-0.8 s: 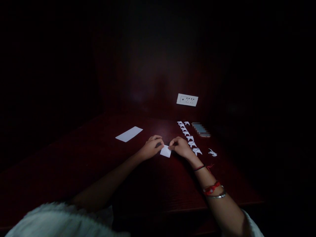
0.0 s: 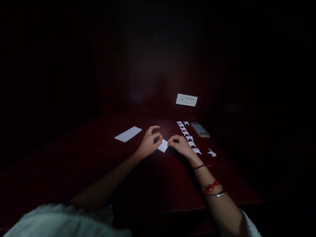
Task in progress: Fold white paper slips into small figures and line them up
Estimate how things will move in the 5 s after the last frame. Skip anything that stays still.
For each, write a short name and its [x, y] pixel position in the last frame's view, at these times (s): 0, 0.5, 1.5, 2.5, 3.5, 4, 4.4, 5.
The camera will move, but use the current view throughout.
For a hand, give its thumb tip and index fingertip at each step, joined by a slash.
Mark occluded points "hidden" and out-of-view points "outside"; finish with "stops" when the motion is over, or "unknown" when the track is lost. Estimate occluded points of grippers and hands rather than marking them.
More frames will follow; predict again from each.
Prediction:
small folded white paper: [163, 145] [157, 139] [164, 145] [162, 144] [165, 144] [166, 150] stops
left hand: [162, 140]/[163, 142] [152, 134]/[153, 137] [162, 145]/[163, 143] [159, 139]/[161, 141] [160, 145]/[159, 144] [161, 150]/[163, 149] [163, 152]/[166, 152] [163, 153]/[165, 152]
right hand: [169, 143]/[167, 144] [169, 142]/[168, 142] [167, 144]/[166, 138] [166, 147]/[164, 142] [171, 141]/[169, 144] [171, 145]/[169, 149] stops

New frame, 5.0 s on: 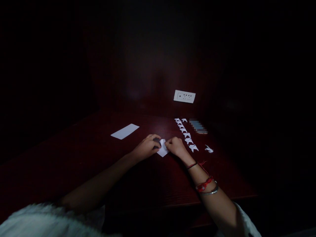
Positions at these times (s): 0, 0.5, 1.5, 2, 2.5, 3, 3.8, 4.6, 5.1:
small folded white paper: [162, 148] [162, 148] [162, 149] [161, 150] [159, 147] [160, 141] [159, 139] [161, 141] [160, 143]
left hand: [159, 150]/[162, 149] [159, 150]/[161, 150] [160, 147]/[159, 150] [158, 149]/[159, 148] [157, 143]/[157, 145] [157, 145]/[157, 143] [160, 140]/[161, 138] stops
right hand: [167, 144]/[166, 148] [167, 145]/[165, 147] [166, 145]/[163, 144] [167, 148]/[161, 145] [164, 144]/[159, 141] [163, 142]/[161, 139] [163, 139]/[162, 138] [163, 139]/[161, 137] [164, 138]/[163, 140]

